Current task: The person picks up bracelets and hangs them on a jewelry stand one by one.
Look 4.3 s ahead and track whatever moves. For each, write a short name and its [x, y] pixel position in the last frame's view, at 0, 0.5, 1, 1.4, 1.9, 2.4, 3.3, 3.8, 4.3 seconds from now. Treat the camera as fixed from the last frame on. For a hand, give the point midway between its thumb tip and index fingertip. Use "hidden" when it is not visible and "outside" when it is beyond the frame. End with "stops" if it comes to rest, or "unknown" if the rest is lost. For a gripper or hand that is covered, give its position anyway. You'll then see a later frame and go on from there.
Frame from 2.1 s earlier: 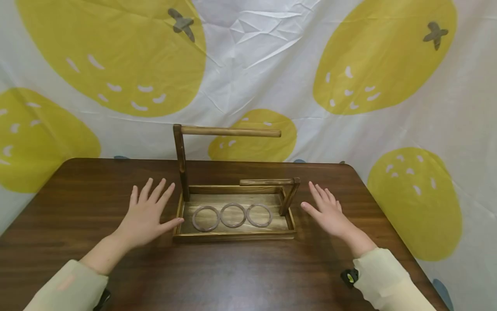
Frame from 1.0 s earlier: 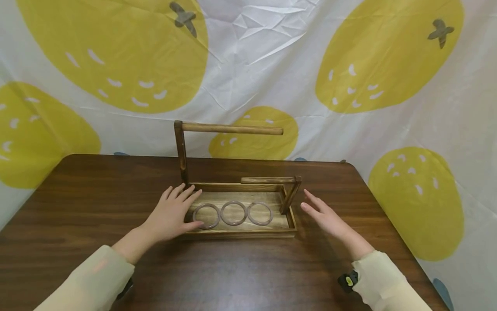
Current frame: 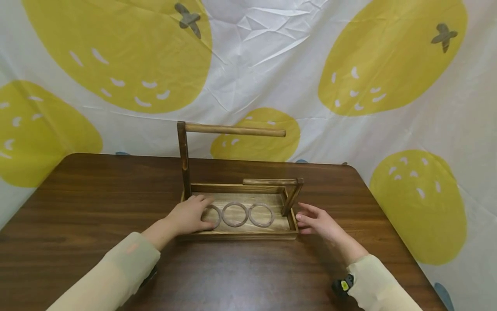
pale pink translucent bracelet: [207, 217] [207, 217] [207, 217] [206, 214] [207, 210] [210, 204] [218, 195] [221, 191] [226, 189]
left hand: [220, 209] [220, 211] [219, 211] [218, 208] [221, 204] [222, 199] [229, 191] [231, 187] [236, 185]

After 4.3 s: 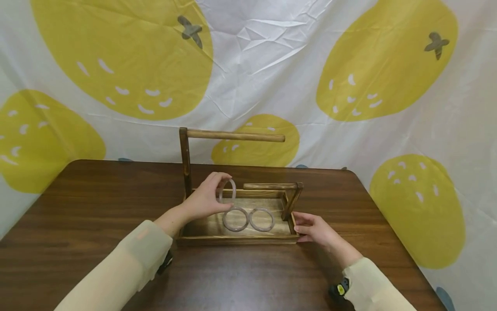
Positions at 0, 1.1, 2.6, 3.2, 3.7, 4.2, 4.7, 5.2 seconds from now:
pale pink translucent bracelet: [227, 193] [237, 186] [257, 183] [265, 183] [273, 183] [279, 185] [283, 189] [283, 193]
left hand: [236, 189] [245, 182] [263, 181] [270, 181] [276, 181] [281, 182] [285, 187] [284, 192]

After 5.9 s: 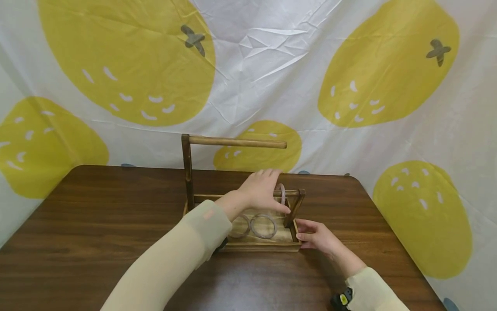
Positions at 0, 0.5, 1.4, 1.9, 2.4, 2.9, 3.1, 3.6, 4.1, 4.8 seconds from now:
left hand: [287, 188] [276, 181] [258, 183] [249, 190] unknown

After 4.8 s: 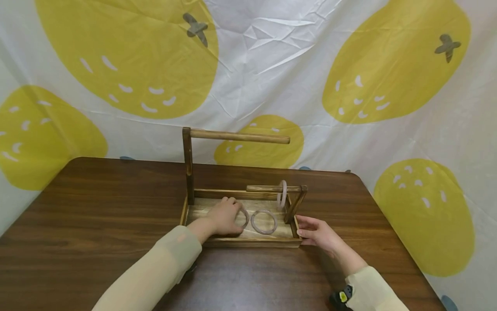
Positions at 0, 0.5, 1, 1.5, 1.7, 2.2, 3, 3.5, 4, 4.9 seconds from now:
pale pink translucent bracelet: [236, 219] [234, 215] [232, 212] [232, 206] [232, 204] [233, 201] [230, 196] [230, 193] [231, 192] [234, 189]
left hand: [246, 214] [244, 209] [243, 205] [243, 202] [242, 199] [243, 197] [240, 194] [239, 191] [241, 189] [243, 184]

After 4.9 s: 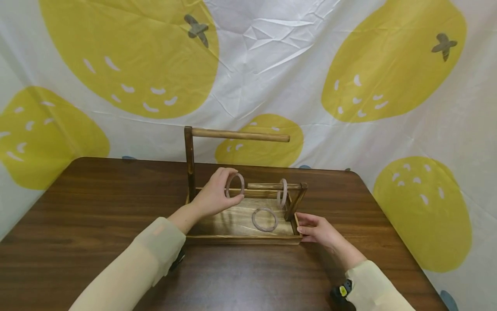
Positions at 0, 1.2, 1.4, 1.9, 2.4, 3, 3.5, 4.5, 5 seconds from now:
pale pink translucent bracelet: [235, 187] [250, 181] [252, 181] [256, 180] [263, 179] [269, 181] [273, 184] [275, 190] [275, 191]
left hand: [244, 183] [257, 179] [259, 179] [263, 181] [270, 178] [275, 181] [279, 183] stops

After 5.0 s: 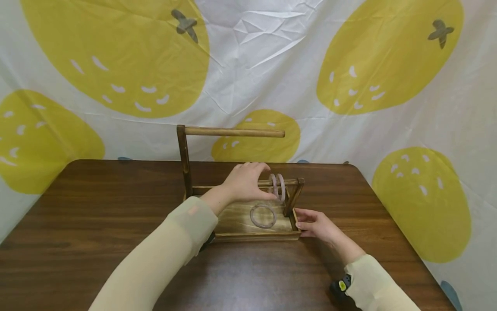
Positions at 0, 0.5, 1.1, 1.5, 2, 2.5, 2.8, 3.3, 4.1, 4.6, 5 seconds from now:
pale pink translucent bracelet: [262, 216] [262, 216] [262, 216] [262, 216] [262, 216] [262, 216] [262, 216] [262, 216] [263, 217] [259, 216] [250, 214]
left hand: [275, 181] [264, 178] [253, 181] [252, 187] [254, 198] [263, 204] [268, 206] [271, 207] [275, 213] [269, 214] [263, 209]

